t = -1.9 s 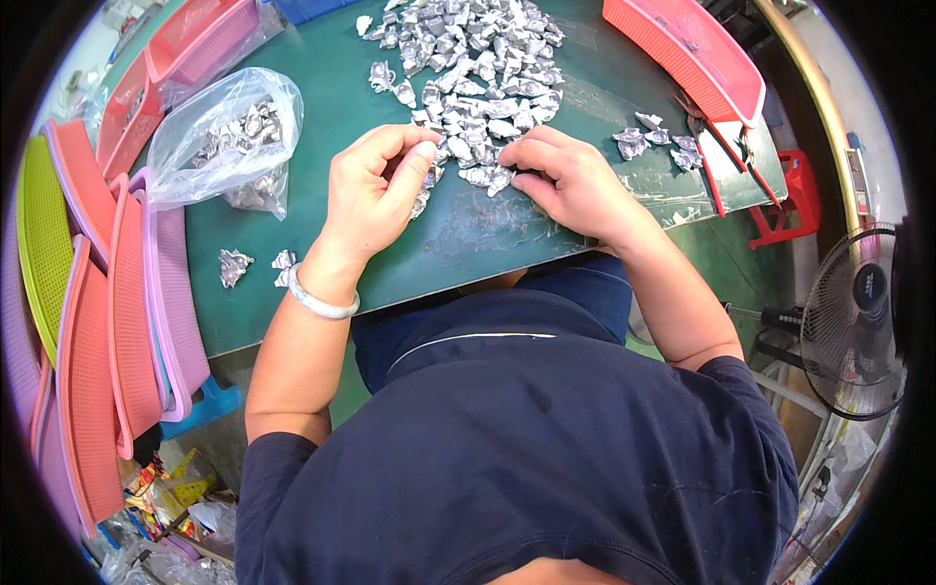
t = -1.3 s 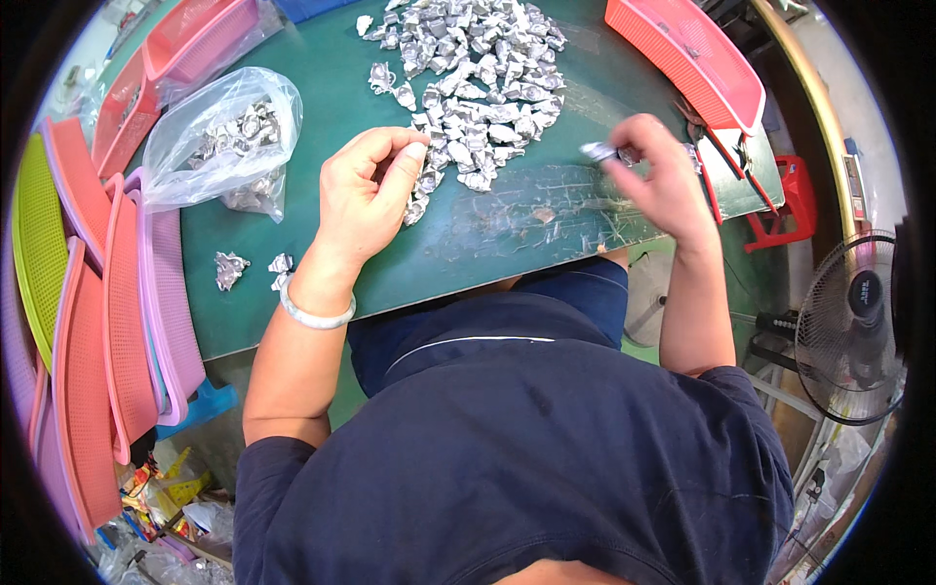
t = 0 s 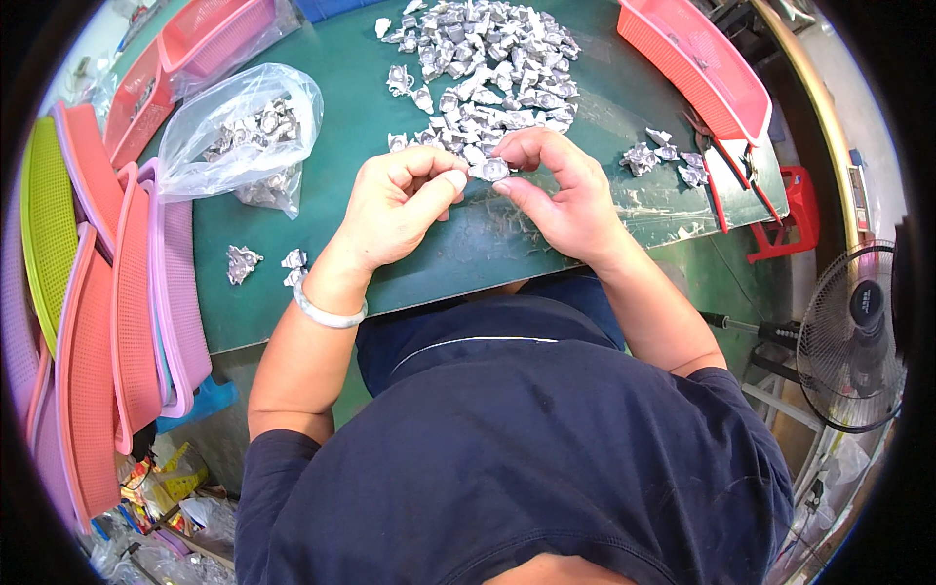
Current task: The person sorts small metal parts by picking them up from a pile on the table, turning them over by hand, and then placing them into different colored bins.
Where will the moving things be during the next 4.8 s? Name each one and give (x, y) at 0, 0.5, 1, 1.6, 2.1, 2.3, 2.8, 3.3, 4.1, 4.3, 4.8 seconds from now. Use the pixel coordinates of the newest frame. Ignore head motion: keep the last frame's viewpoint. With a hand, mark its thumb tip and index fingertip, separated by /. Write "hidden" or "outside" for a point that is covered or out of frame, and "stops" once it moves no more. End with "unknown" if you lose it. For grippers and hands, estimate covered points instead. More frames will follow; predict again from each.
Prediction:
small silver metal part: (490, 170) (471, 162) (468, 160) (471, 161) (474, 165) (469, 167) (462, 157) (471, 160) (434, 143) stops
left hand: (458, 176)/(468, 177) (449, 165)/(456, 183) (442, 162)/(456, 183) (449, 166)/(454, 181) (454, 166)/(465, 179) (452, 160)/(460, 181) (435, 147)/(447, 147) (448, 161)/(463, 155) (406, 134)/(417, 137) (409, 134)/(421, 139) (415, 140)/(422, 137)
right hand: (504, 187)/(508, 159) (492, 177)/(492, 149) (489, 168)/(481, 145) (494, 175)/(486, 126) (482, 181)/(477, 124) (480, 181)/(475, 123) (479, 182)/(482, 115) (486, 178)/(495, 111) (496, 178)/(497, 156) (489, 178)/(491, 158) (496, 158)/(497, 148)

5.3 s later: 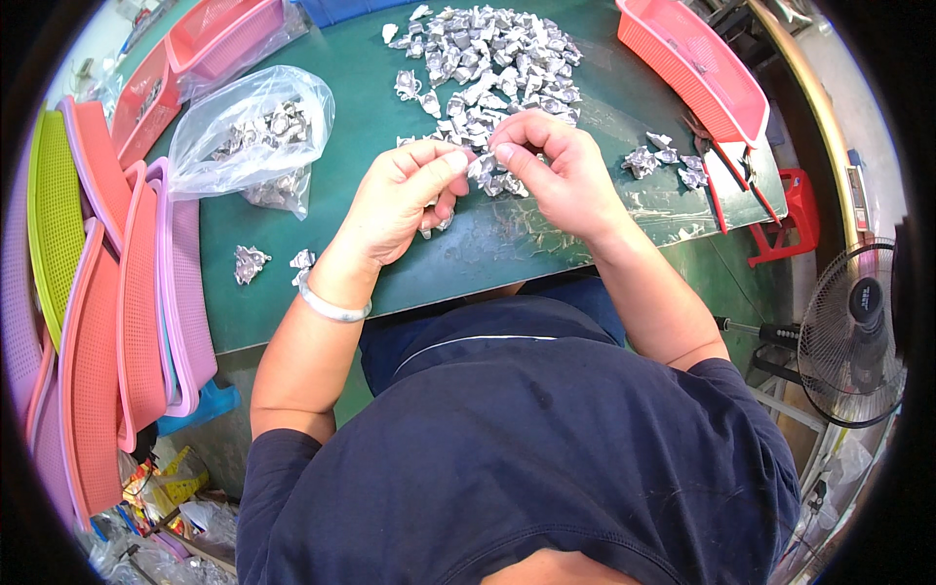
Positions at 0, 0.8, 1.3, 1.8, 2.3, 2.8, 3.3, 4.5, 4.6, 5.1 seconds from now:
small silver metal part: (439, 168) (432, 199) (428, 199) (424, 199) (425, 200) (430, 205) hidden hidden hidden hidden
small silver metal part: (481, 165) (471, 163) (476, 159) (469, 159) (469, 161) (474, 158) (482, 164) (424, 184) (426, 192) hidden
small silver metal part: hidden hidden hidden (492, 187) (492, 187) (492, 187) hidden (492, 187) (493, 172) (485, 165)
left hand: (456, 157)/(471, 158) (459, 155)/(468, 162) (448, 155)/(454, 164) (444, 160)/(451, 179) (446, 159)/(451, 182) (452, 165)/(461, 183) (464, 171)/(472, 176) (428, 148)/(441, 147) (441, 157)/(449, 154) (471, 178)/(476, 177)
right hand: (501, 150)/(500, 151) (473, 187)/(476, 146) (491, 174)/(481, 143) (495, 168)/(480, 137) (490, 166)/(478, 143) (498, 170)/(481, 138) (487, 174)/(486, 113) (504, 198)/(493, 171) (499, 185)/(497, 160) (496, 140)/(495, 142)

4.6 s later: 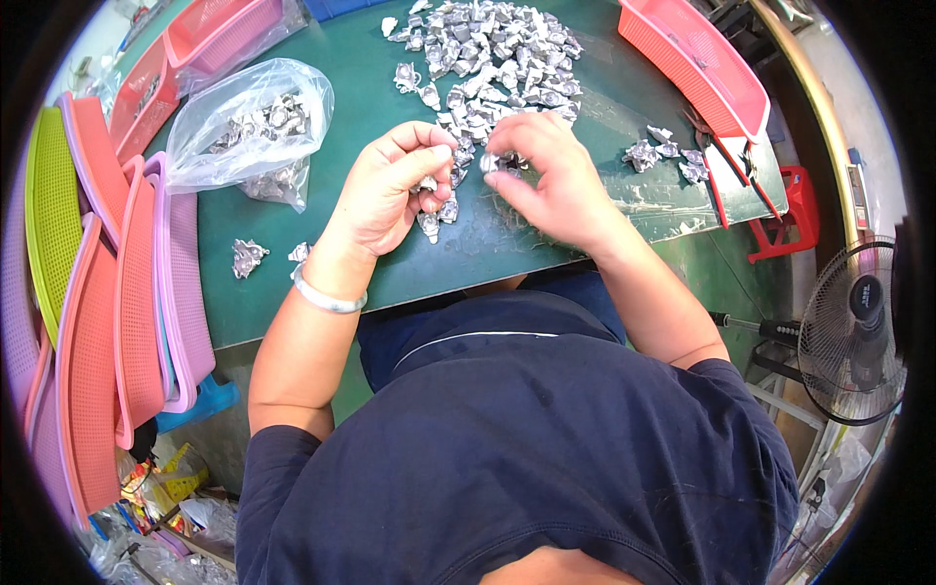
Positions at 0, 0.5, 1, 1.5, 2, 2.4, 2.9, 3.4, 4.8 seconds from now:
small silver metal part: (493, 164) (486, 157) (478, 155) (477, 160) (472, 152) (473, 153) (479, 151) (484, 161) (418, 171)
left hand: (441, 148)/(449, 146) (471, 170)/(476, 169) (464, 164)/(471, 170) (459, 157)/(465, 171) (450, 153)/(459, 170) (451, 153)/(457, 172) (459, 158)/(462, 168) (472, 175)/(470, 168) (420, 139)/(438, 130)
right hand: (499, 177)/(498, 152) (496, 131)/(495, 134) (489, 135)/(489, 146) (488, 137)/(485, 146) (490, 154)/(479, 139) (492, 158)/(479, 139) (498, 160)/(481, 130) (485, 170)/(493, 120) (481, 197)/(493, 183)

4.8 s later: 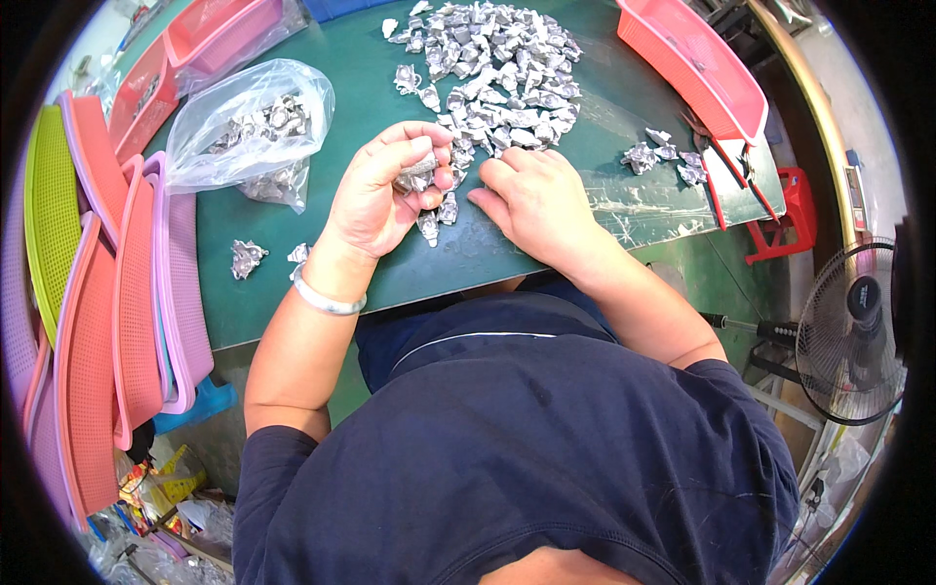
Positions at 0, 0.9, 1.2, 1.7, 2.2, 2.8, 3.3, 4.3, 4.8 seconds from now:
left hand: (420, 140)/(439, 132) (460, 161)/(471, 174) (455, 159)/(464, 173) (451, 158)/(462, 176) (463, 164)/(467, 173) (471, 172)/(475, 168) (467, 169)/(477, 162) (292, 91)/(284, 74) (483, 145)/(486, 158)
right hand: (480, 199)/(493, 185) (498, 180)/(499, 123) (498, 176)/(498, 121) (497, 172)/(497, 118) (504, 173)/(504, 116) (491, 176)/(509, 109) (496, 178)/(507, 112) (476, 135)/(461, 125) (500, 128)/(498, 122)

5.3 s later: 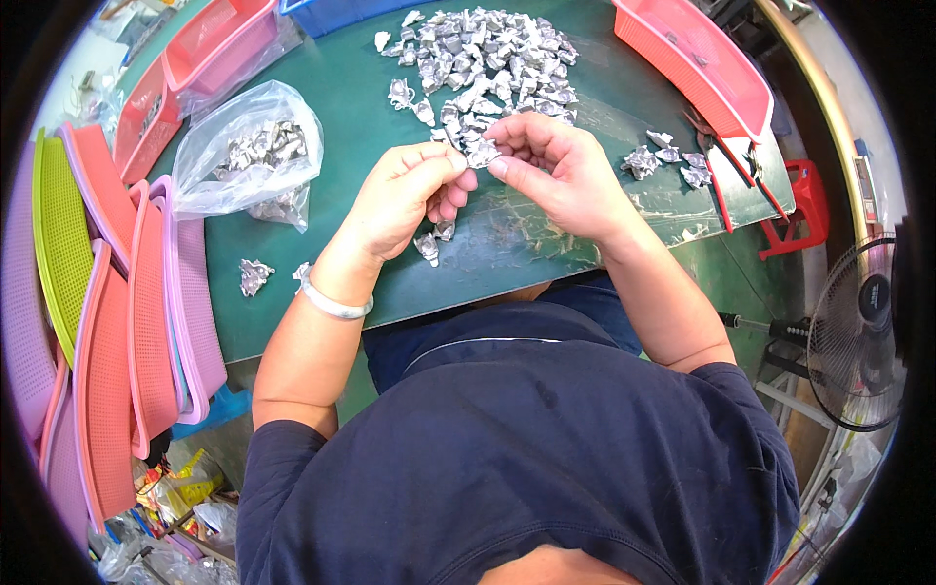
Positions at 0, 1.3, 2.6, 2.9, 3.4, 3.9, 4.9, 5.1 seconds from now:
small silver metal part: (481, 152) (481, 166) (407, 171) (422, 190) (425, 199) (415, 191) (417, 183) (425, 188)
small silver metal part: hidden hidden (475, 180) (483, 160) (477, 162) (608, 50) hidden hidden
left hand: (459, 160)/(467, 184) (469, 173)/(483, 169) (417, 132)/(429, 130) (440, 146)/(450, 163) (448, 157)/(458, 175) (434, 148)/(444, 162) (434, 140)/(446, 151) (443, 147)/(457, 158)
right hand: (496, 167)/(487, 142) (492, 182)/(491, 116) (495, 194)/(493, 169) (503, 172)/(500, 138) (499, 171)/(492, 133) (629, 65)/(634, 43) (503, 162)/(503, 148) (504, 169)/(493, 142)

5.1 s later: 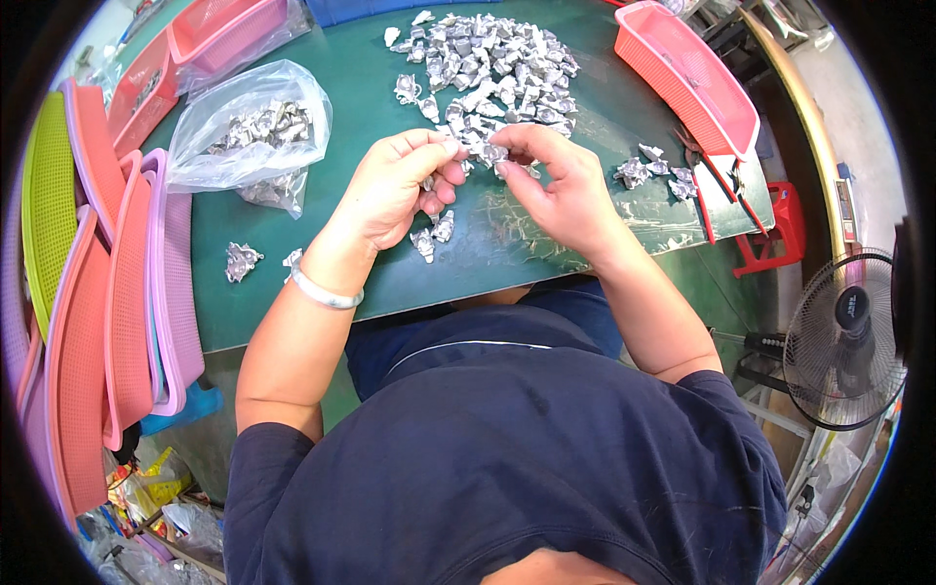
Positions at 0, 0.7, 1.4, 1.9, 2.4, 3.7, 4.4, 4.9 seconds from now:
small silver metal part: hidden hidden hidden hidden hidden (500, 172) (482, 169) (487, 168)
left hand: (450, 143)/(462, 155) (457, 148)/(463, 163) (452, 157)/(461, 173) (459, 163)/(467, 176) (471, 167)/(471, 173) (444, 148)/(458, 141) (472, 163)/(477, 160) (477, 167)/(483, 162)
right hand: (507, 168)/(500, 141) (504, 172)/(498, 125) (497, 167)/(497, 125) (504, 170)/(502, 120) (502, 171)/(509, 117) (507, 183)/(509, 165) (493, 196)/(494, 167) (495, 186)/(499, 161)

